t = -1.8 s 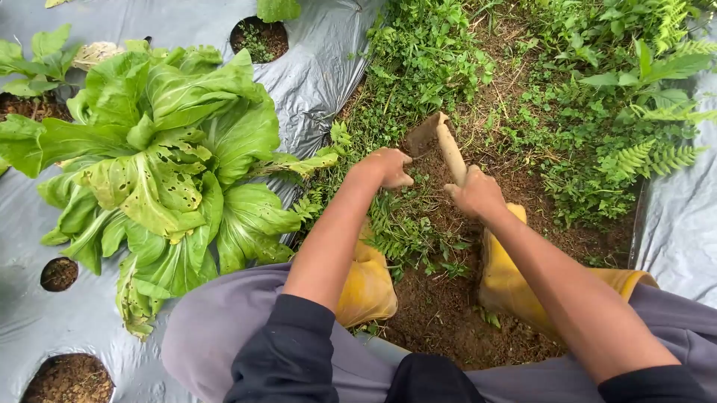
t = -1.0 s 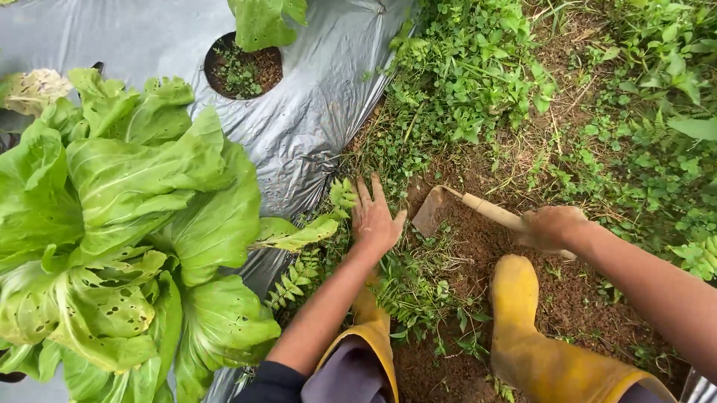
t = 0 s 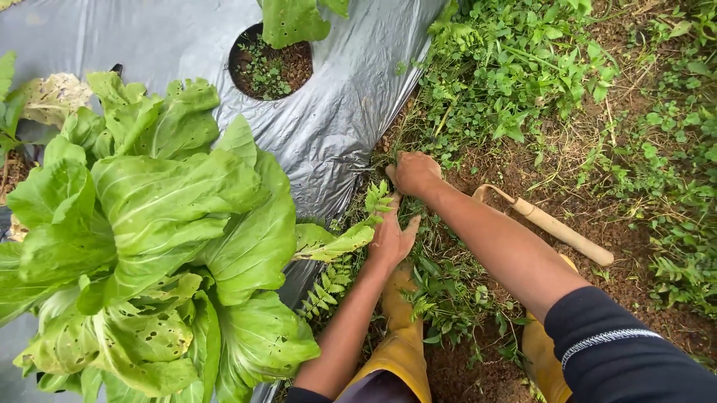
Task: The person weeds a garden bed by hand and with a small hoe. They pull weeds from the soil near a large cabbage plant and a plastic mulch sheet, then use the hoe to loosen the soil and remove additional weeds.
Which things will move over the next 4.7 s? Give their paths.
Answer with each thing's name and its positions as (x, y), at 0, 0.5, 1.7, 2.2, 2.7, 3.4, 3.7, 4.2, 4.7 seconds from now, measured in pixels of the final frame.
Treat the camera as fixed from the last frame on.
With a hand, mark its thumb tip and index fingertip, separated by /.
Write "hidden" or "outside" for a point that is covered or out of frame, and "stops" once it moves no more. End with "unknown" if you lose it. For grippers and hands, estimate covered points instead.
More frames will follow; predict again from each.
left hand: (420, 216)/(399, 204) (429, 260)/(422, 251) (415, 256)/(403, 248) (418, 228)/(410, 201) (402, 252)/(418, 223) (413, 243)/(403, 218) (425, 271)/(437, 244) (417, 265)/(415, 262) (417, 267)/(418, 254)
right hand: (385, 169)/(402, 164) (413, 241)/(435, 239) (419, 238)/(432, 237) (420, 258)/(426, 250) (451, 171)/(418, 158) (443, 232)/(449, 233) (451, 274)/(449, 271) (397, 199)/(411, 196) (410, 199)/(415, 207)

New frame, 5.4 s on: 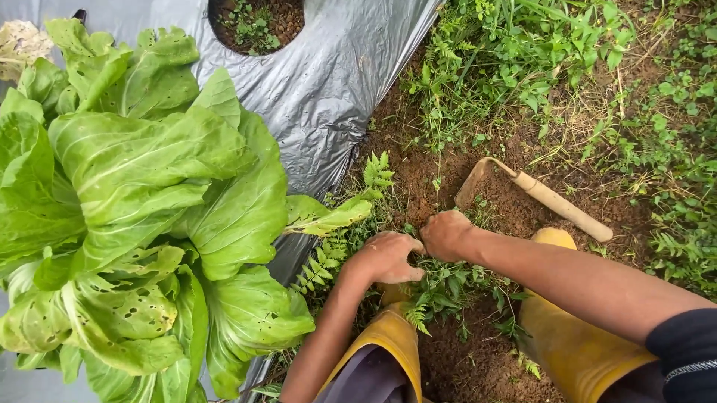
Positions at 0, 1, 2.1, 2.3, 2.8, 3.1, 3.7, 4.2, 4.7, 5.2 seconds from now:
small fern sprig: (378, 175) (378, 175) (390, 217) (385, 216) (384, 240) (383, 239) (371, 217) (360, 195) (418, 215) (417, 263)
left hand: (420, 275)/(421, 252) (401, 241)/(404, 232) (395, 249)/(380, 252) (394, 257)/(386, 256) (396, 259)/(385, 266) (399, 263)/(398, 252) (404, 266)/(402, 259) (406, 265)/(400, 256) (380, 236)/(363, 211) (387, 253)/(370, 227)
right hand: (431, 239)/(443, 241) (417, 236)/(435, 233) (385, 196)/(396, 197) (395, 217)/(404, 212) (389, 207)/(398, 197) (347, 216)/(351, 207) (339, 225)/(364, 220) (384, 224)/(377, 216) (395, 229)/(393, 218) (551, 227)/(563, 213)

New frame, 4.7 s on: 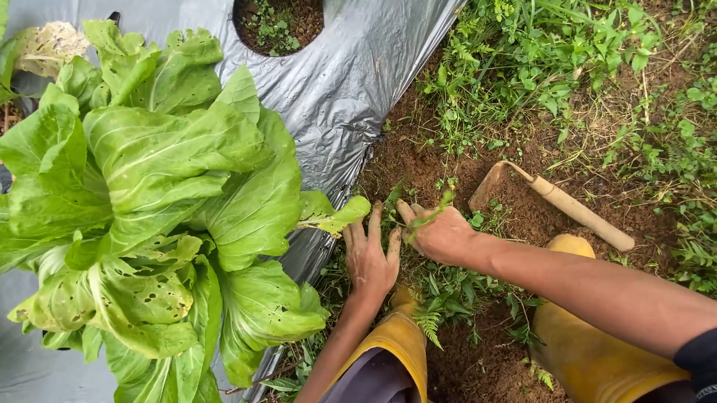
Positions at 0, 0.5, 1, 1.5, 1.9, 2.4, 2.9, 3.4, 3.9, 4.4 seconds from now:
small hoe with wooden handle: (548, 190) (543, 193) (510, 186) (444, 273) (444, 275) (437, 266) (466, 243) (452, 251) (471, 225) (419, 228)
small fern sprig: (431, 213) (430, 261) hidden hidden hidden hidden hidden hidden hidden hidden
left hand: (393, 232)/(376, 207) (400, 250)/(383, 223) (375, 277)/(381, 244) (385, 285)/(376, 256) (381, 302)/(376, 266) (397, 304)/(383, 263) (399, 288)/(388, 260) (363, 222)/(369, 231) (372, 239)/(365, 238) (374, 249)/(381, 244)
right hand: (408, 226)/(407, 215) (570, 230)/(584, 216) (540, 219)/(564, 215) (528, 298)/(487, 266) (525, 299)/(484, 267) (498, 298)/(475, 261) (530, 264)/(535, 241) (500, 282)/(516, 273) (503, 277)/(528, 275) (456, 232)/(462, 222)

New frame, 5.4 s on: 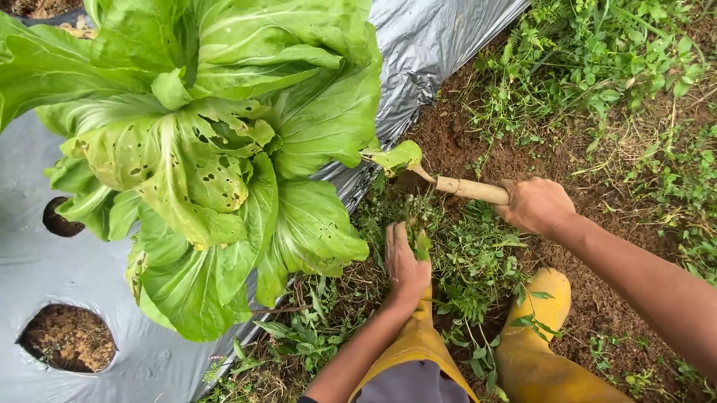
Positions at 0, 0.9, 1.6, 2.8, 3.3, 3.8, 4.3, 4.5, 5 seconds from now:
small hoe with wooden handle: (453, 186) (460, 200) (451, 193) (426, 221) (409, 221) (407, 213) (418, 203) (422, 221) (428, 179)
left hand: (415, 243)/(408, 222) (403, 241)/(397, 206) (404, 260)/(396, 221) (413, 282)/(401, 242) (414, 282)/(401, 243) (413, 277)/(403, 235) (413, 281)/(404, 240) (408, 279)/(403, 235) (409, 280)/(404, 242)
right hand: (501, 207)/(504, 198) (489, 220)/(497, 210) (492, 202)/(503, 204) (456, 203)/(466, 193) (453, 196)/(458, 188) (451, 186)/(458, 182) (463, 183)/(471, 178) (463, 198)/(471, 187) (474, 176)/(493, 183)

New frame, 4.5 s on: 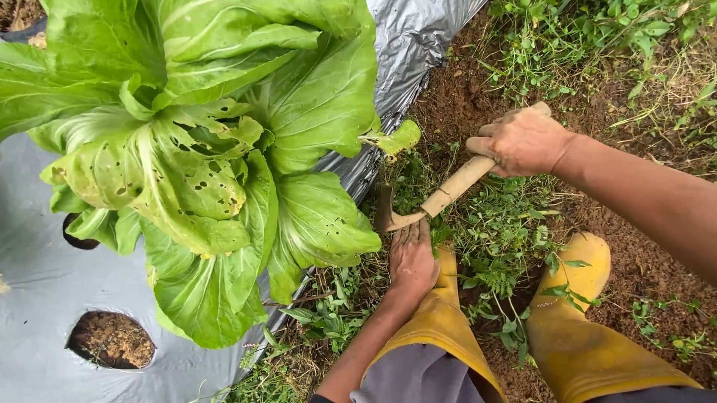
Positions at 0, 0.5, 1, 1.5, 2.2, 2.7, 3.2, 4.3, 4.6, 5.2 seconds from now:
small hoe with wooden handle: (441, 198) (445, 152) (493, 185) (528, 124) (538, 171) (535, 169) (529, 236) (514, 281) stops
bunch of pulled green weeds: (497, 233) (497, 233) (497, 233) (497, 233) (509, 232) (498, 223) (477, 230) (479, 243) (476, 242) (473, 239)
left hand: (431, 259)/(423, 214) (433, 260)/(424, 221) (438, 261)/(433, 221) (443, 264)/(443, 221) (526, 290)/(513, 211) (498, 263)/(548, 249) (473, 248)/(514, 223) (470, 255)/(494, 248) (473, 254)/(491, 250) (467, 257)/(498, 245)
right hand: (484, 169)/(493, 156) (495, 144)/(518, 149) (539, 232)/(541, 225) (533, 186)/(549, 178) (561, 229)/(575, 221) (557, 221)/(571, 218) (506, 297)/(520, 298) (490, 326)/(502, 329) stops

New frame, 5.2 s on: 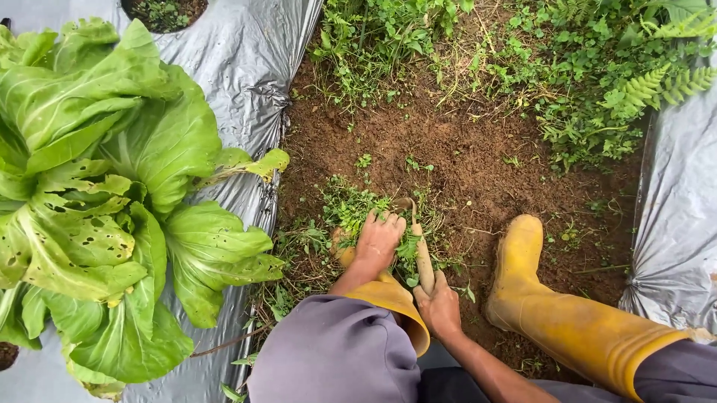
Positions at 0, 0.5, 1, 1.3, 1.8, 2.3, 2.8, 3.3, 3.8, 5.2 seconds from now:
small hoe with wooden handle: (421, 244) (487, 166) (479, 219) (457, 232) (423, 215) (368, 194) (360, 180) (381, 155) (435, 190) (472, 165)
bunch of pulled green weeds: (372, 222) (380, 220) (379, 221) (378, 223) (355, 216) (321, 196) stops
left hand: (382, 242)/(401, 222) (387, 242)/(396, 229) (391, 245)/(396, 230) (387, 244)/(394, 232) (352, 222)/(361, 206) (321, 213)/(318, 199) (321, 212)/(319, 202) (322, 206)/(319, 199) (325, 210)/(318, 202) (326, 213)/(319, 203)
right hand: (420, 290)/(431, 290) (461, 216)/(470, 213) (448, 262)/(459, 267) (443, 279)/(448, 278) (409, 267)/(413, 263) (376, 238)/(381, 230) (380, 227)/(389, 220) (390, 204)/(401, 198) (416, 238)/(429, 233) (442, 207)/(450, 210)

